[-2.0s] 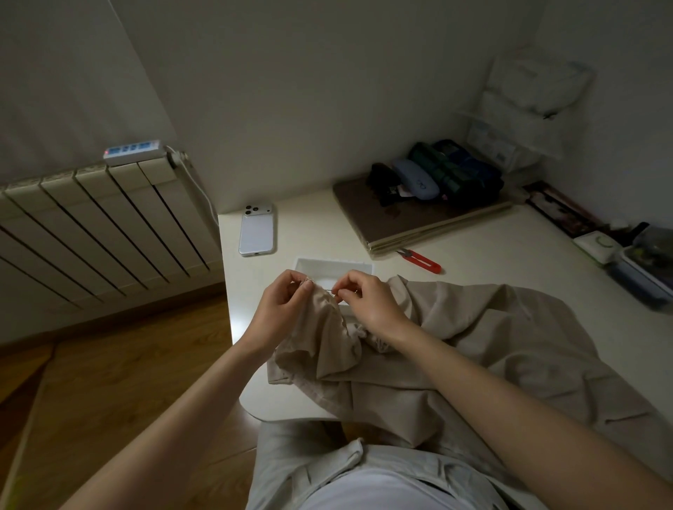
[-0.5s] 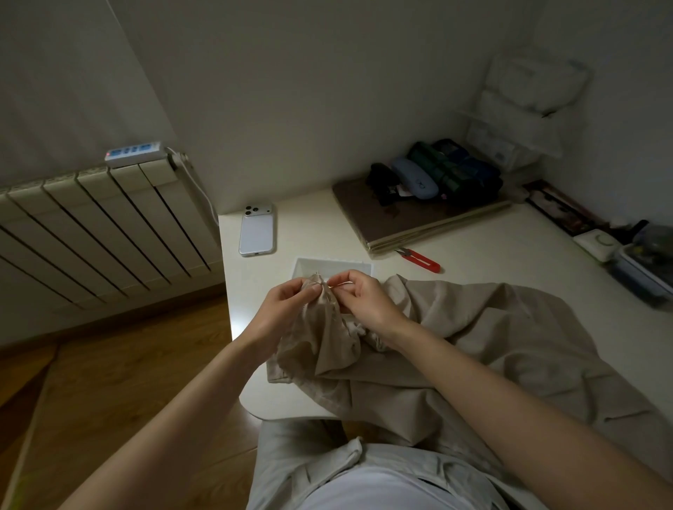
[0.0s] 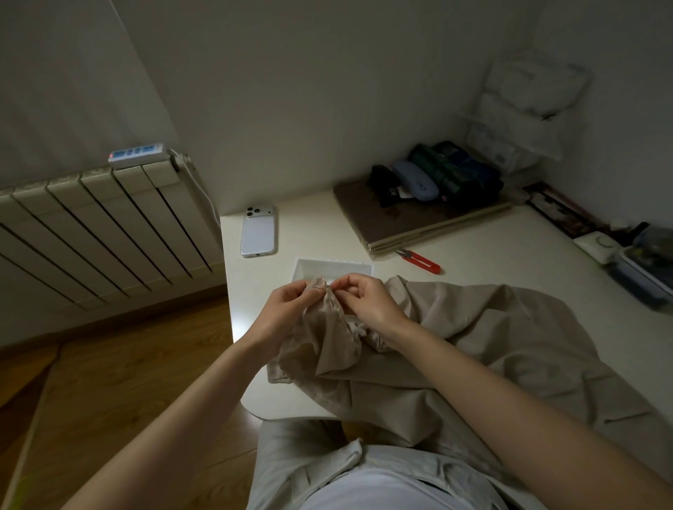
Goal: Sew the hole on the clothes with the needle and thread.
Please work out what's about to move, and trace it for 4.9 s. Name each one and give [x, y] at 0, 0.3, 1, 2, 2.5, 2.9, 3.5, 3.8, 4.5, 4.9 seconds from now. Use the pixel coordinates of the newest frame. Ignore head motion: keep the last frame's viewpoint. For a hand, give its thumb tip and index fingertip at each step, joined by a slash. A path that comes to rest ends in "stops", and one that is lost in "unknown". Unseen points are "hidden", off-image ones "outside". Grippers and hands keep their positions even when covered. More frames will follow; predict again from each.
sewing needle with thread: [326, 286] [321, 285] [320, 290] [317, 285] [317, 285] [317, 287] [366, 245] [368, 249] [356, 253] [351, 253]
left hand: [321, 284]/[332, 293] [319, 283]/[329, 297] [329, 286]/[335, 300] [324, 286]/[335, 297] [323, 285]/[330, 299] [330, 291]/[331, 306] [321, 287]/[323, 301] [302, 269]/[307, 282] [304, 251]/[311, 256] [309, 255]/[314, 265]
right hand: [333, 289]/[326, 287] [337, 284]/[331, 276] [325, 289]/[321, 285] [326, 292]/[323, 288] [327, 287]/[322, 285] [327, 292]/[325, 288] [352, 255]/[349, 255] [368, 270]/[360, 266] [345, 271]/[347, 270] [334, 268]/[338, 268]

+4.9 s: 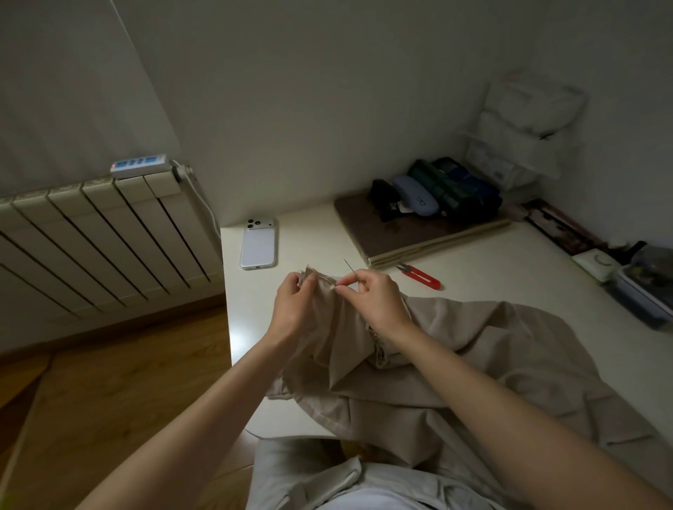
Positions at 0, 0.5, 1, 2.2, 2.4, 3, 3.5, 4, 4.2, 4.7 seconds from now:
sewing needle with thread: [351, 269] [349, 267] [322, 316] [351, 280] [329, 294] [331, 310] [328, 305] [324, 302] [320, 299] [319, 293]
left hand: [310, 271]/[314, 281] [308, 276]/[312, 283] [309, 273]/[313, 285] [320, 298]/[326, 304] [315, 297]/[322, 299] [316, 298]/[320, 300] [316, 301]/[318, 305] [321, 301]/[325, 301] [313, 294]/[317, 294] [319, 299]/[324, 300]
right hand: [335, 285]/[338, 285] [330, 278]/[333, 287] [322, 325]/[316, 328] [347, 285]/[349, 294] [344, 295]/[333, 302] [340, 306]/[333, 313] [334, 306]/[330, 311] [329, 301]/[326, 313] [324, 308]/[318, 308] [327, 298]/[324, 311]

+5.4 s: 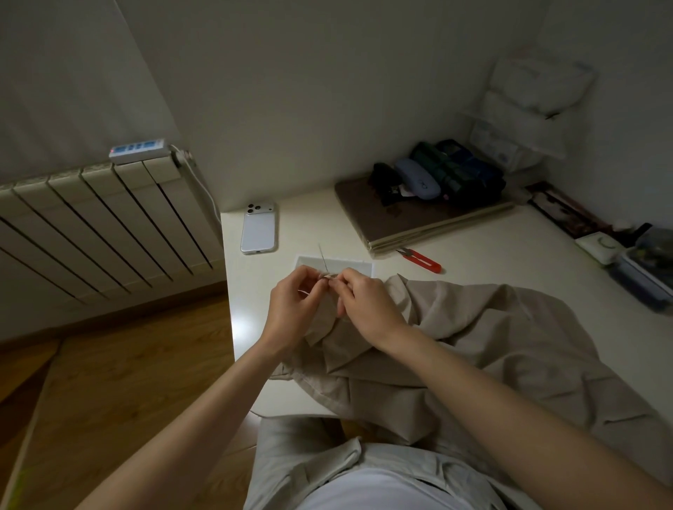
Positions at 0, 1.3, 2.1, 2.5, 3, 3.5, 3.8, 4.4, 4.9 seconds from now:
sewing needle with thread: [324, 261] [359, 248] [389, 240] [396, 258] [368, 245] [339, 266] [338, 269] [332, 279] [331, 274]
left hand: [324, 277]/[328, 278] [323, 303]/[332, 304] [356, 242]/[366, 256] [351, 251]/[360, 263] [319, 312]/[317, 309] [334, 285]/[333, 284] [323, 273]/[329, 280] [313, 268]/[322, 274] [323, 265]/[333, 280]
right hand: [329, 276]/[330, 293] [359, 245]/[344, 257] [384, 242]/[373, 252] [398, 256]/[386, 263] [371, 246]/[358, 254] [340, 269]/[335, 278] [349, 271]/[334, 269] [339, 277]/[335, 282] [340, 276]/[332, 279]

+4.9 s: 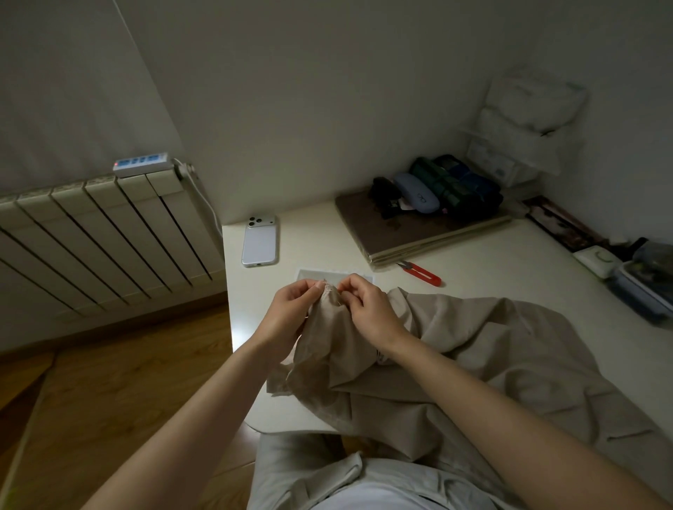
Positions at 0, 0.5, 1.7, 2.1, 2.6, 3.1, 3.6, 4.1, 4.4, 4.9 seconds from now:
sewing needle with thread: [332, 288] [336, 283] [341, 280] [336, 280] [332, 280] [326, 280] [356, 247] [384, 287] [351, 282] [364, 276]
left hand: [324, 280]/[334, 294] [330, 283]/[341, 291] [333, 275]/[345, 285] [333, 280]/[346, 288] [327, 278]/[342, 287] [335, 276]/[346, 283] [313, 286]/[319, 298] [308, 281]/[316, 288] [322, 280]/[328, 290] [308, 279]/[312, 288]
right hand: [341, 290]/[333, 293] [346, 288]/[335, 286] [353, 292]/[339, 291] [349, 290]/[335, 289] [341, 283]/[339, 279] [331, 279]/[323, 274] [349, 252]/[336, 253] [366, 295]/[369, 301] [333, 292]/[337, 292] [352, 285]/[358, 297]

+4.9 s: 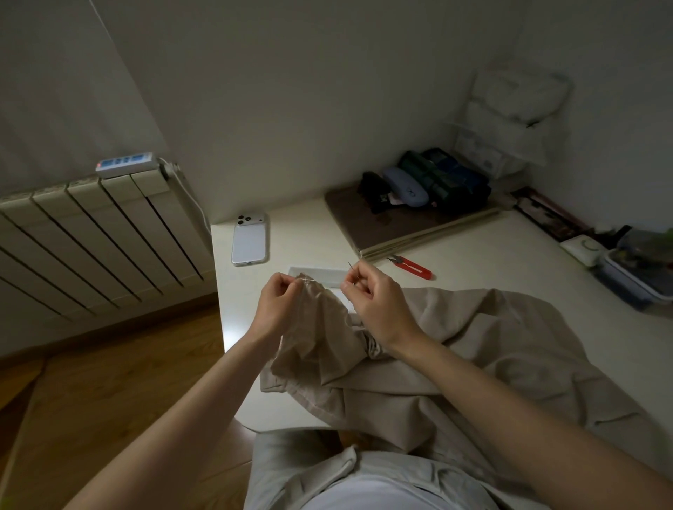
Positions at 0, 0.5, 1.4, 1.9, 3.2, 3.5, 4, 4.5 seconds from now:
sewing needle with thread: [353, 271] [373, 301] [335, 287] [332, 288] [332, 287] [332, 285] [328, 275] [325, 286]
left hand: [298, 276]/[302, 285] [294, 269]/[300, 277] [316, 279]/[317, 281] [317, 281]/[318, 281] [323, 285]/[322, 286] [325, 287]/[325, 287] [322, 286]/[321, 284] [325, 293]/[326, 293]
right hand: [341, 281]/[348, 293] [362, 301]/[365, 309] [337, 286]/[337, 290] [336, 287]/[336, 291] [332, 289]/[330, 289] [333, 288]/[332, 290] [324, 291]/[323, 294] [327, 283]/[330, 297]

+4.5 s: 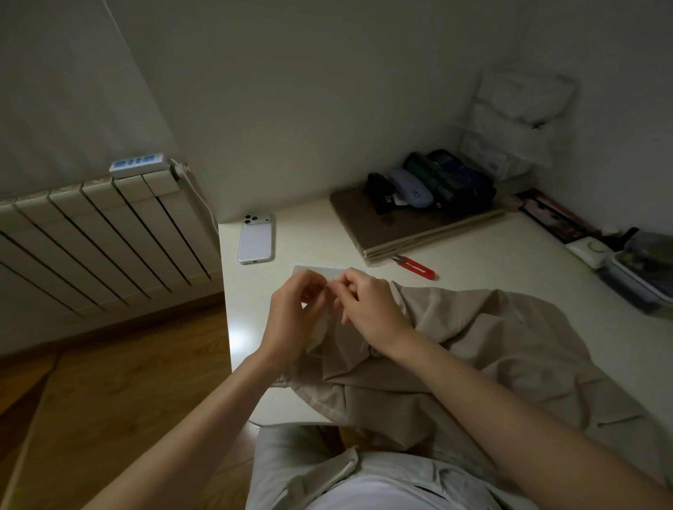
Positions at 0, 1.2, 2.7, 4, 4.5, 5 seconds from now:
beige garment: [445, 367] [442, 365] [429, 357] [434, 360] stops
sewing needle with thread: [327, 283] [348, 259] [387, 257] [354, 300] [360, 312] [355, 274]
left hand: [327, 289]/[328, 289] [324, 299]/[330, 301] [314, 254]/[327, 265] [310, 284]/[314, 297] [306, 279]/[313, 293] [308, 278]/[316, 291]
right hand: [329, 279]/[332, 293] [341, 264]/[336, 270] [386, 262]/[376, 263] [344, 302]/[351, 315] [372, 308]/[359, 314] [367, 274]/[351, 277]

